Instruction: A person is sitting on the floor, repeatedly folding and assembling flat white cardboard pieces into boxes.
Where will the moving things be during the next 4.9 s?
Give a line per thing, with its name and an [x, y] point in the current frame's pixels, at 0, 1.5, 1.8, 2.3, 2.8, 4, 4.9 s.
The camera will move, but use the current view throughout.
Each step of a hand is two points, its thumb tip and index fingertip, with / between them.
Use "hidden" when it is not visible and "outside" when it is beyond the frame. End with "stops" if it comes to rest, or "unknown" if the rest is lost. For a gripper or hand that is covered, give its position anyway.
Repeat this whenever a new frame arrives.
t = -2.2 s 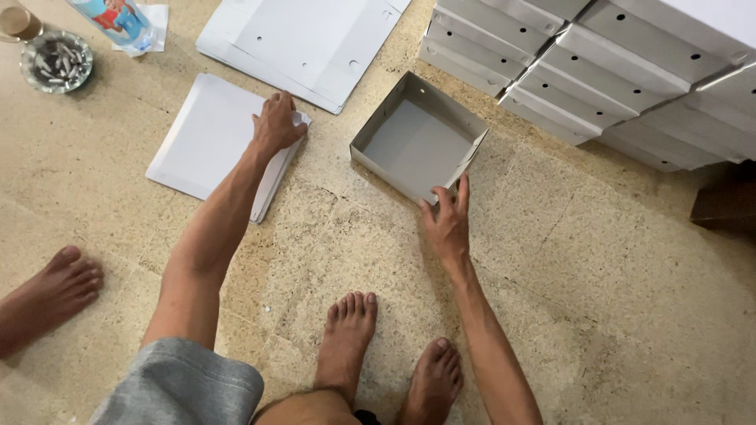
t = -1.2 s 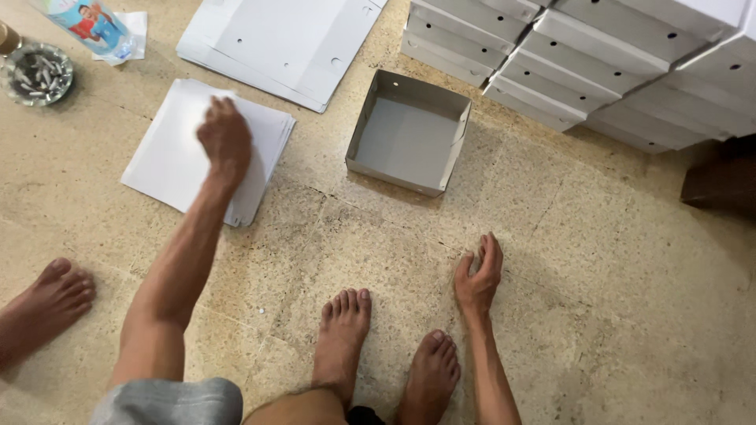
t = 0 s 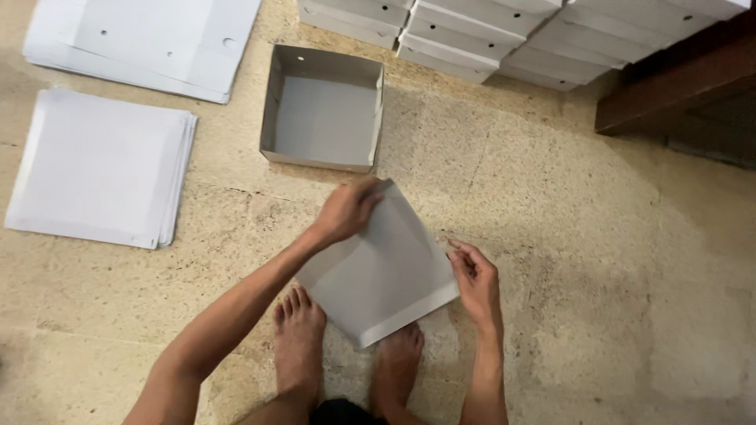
white and grey cardboard lid sheet: [380, 264] [385, 196] [378, 194] [367, 184] [369, 179] stops
left hand: [380, 195]/[382, 190] [425, 266]/[419, 265] [409, 261]/[402, 264] [396, 251]/[391, 255] [391, 248]/[391, 252] [384, 246]/[385, 247] [383, 247]/[384, 244]
right hand: [453, 253]/[449, 241] [433, 241]/[424, 238] [422, 247]/[417, 243] [400, 252]/[398, 256] [395, 249]/[393, 251] [387, 244]/[385, 245] [385, 247]/[385, 250]

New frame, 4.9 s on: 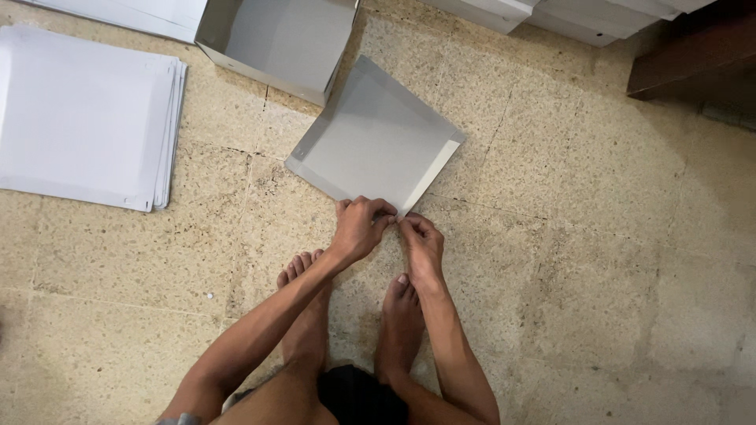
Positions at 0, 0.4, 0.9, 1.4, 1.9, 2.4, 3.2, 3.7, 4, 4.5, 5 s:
white and grey cardboard lid sheet: [376, 139] [374, 140] [374, 140] [373, 141] [368, 164] [365, 185] [359, 196] [350, 203] [343, 204] [336, 212] [338, 210]
left hand: [393, 218]/[394, 216] [391, 221]/[393, 218] [386, 224]/[388, 223] [385, 230]/[385, 224] [391, 241]/[384, 249] [395, 262]/[402, 256] [425, 158]/[434, 158] [414, 149]/[416, 151] [407, 152]/[413, 157] [405, 152]/[410, 155] [432, 152]/[429, 150]
right hand: [395, 219]/[395, 222] [391, 219]/[391, 221] [395, 228]/[386, 222] [403, 225]/[395, 225] [399, 230]/[395, 233] [405, 244]/[405, 265] [399, 256]/[403, 267] [397, 256]/[399, 267] [394, 251]/[399, 264] [414, 177]/[412, 176] [432, 160]/[423, 172]

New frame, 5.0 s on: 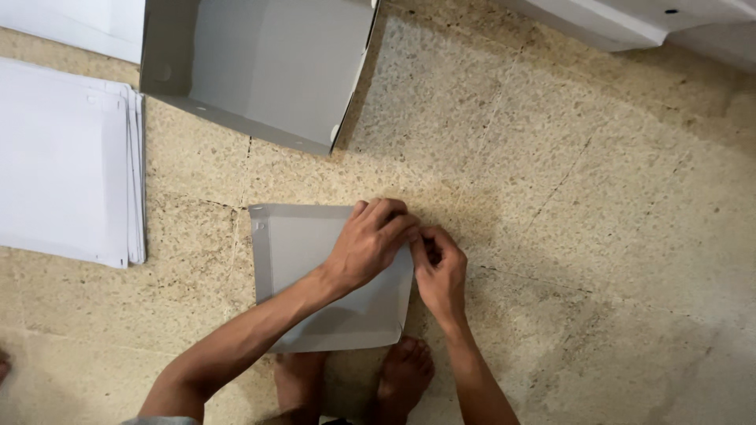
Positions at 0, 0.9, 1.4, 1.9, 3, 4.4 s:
white and grey cardboard lid sheet: [333, 276] [316, 287] [302, 244] [327, 215] [324, 216] [315, 214]
left hand: [416, 228]/[414, 225] [371, 243]/[366, 237] [374, 217]/[370, 213] [398, 197]/[401, 188] [394, 199]/[396, 195] [390, 205]/[386, 210]
right hand: [417, 232]/[410, 241] [382, 237]/[379, 241] [378, 219]/[375, 218] [401, 198]/[399, 198] [398, 194]/[394, 195] [412, 327]/[413, 328]

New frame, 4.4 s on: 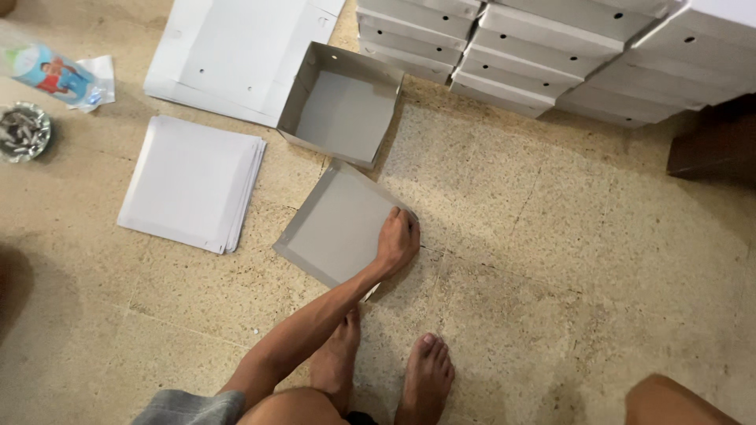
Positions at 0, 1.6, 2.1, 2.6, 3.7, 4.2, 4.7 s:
white and grey cardboard lid sheet: [345, 229] [340, 234] [338, 234] [365, 236] [411, 212] [406, 213] [399, 211]
left hand: [414, 225]/[410, 229] [411, 229]/[408, 230] [410, 231]/[407, 231] [429, 258]/[428, 260] [466, 272]/[457, 257] [456, 263]/[450, 263] [444, 256]/[441, 257]

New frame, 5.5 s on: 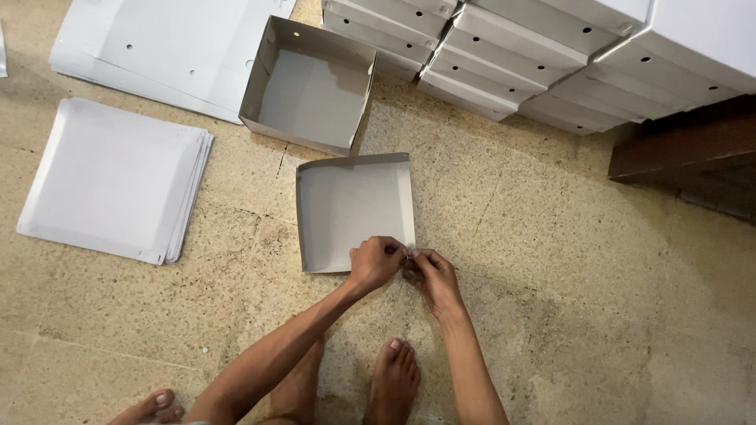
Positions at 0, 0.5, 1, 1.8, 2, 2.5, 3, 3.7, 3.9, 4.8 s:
left hand: [404, 251]/[406, 253] [404, 250]/[404, 251] [403, 251]/[405, 252] [398, 254]/[401, 252] [396, 258]/[398, 255] [388, 260]/[391, 256] [384, 256]/[388, 254] [383, 255]/[383, 252] [384, 253]/[383, 251] [384, 235]/[383, 236]
right hand: [411, 252]/[409, 252] [409, 252]/[408, 252] [408, 251]/[406, 253] [402, 253]/[401, 255] [402, 258]/[398, 260] [397, 261]/[401, 267] [394, 259]/[397, 272] stops

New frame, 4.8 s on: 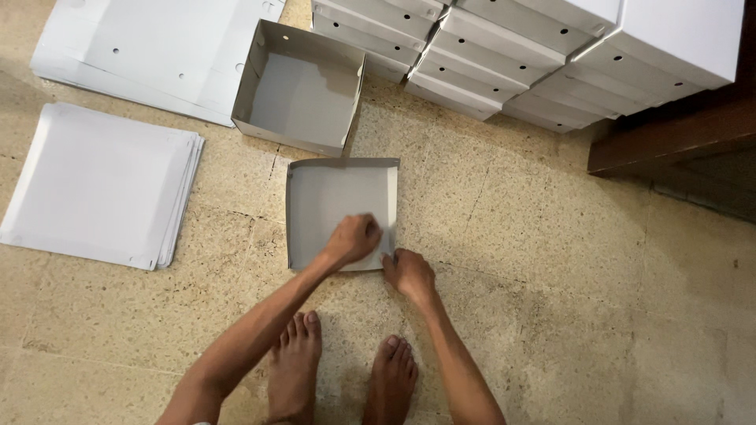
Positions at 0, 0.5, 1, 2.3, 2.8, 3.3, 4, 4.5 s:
white and grey cardboard lid sheet: [341, 214] [343, 214] [341, 216] [349, 229] [347, 227] [346, 226] [344, 224] [339, 227]
left hand: [378, 233]/[377, 233] [395, 152]/[403, 147] [391, 161]/[395, 163] [405, 191]/[405, 191] [400, 189]/[402, 187] [396, 188]/[400, 188] [399, 189]/[399, 187] [392, 196]/[397, 191]
right hand: [386, 259]/[391, 271] [394, 165]/[395, 168] [394, 170]/[393, 172] [407, 194]/[405, 197] [403, 189]/[402, 191] [403, 187]/[402, 188] [398, 188]/[395, 188] [397, 194]/[395, 194]

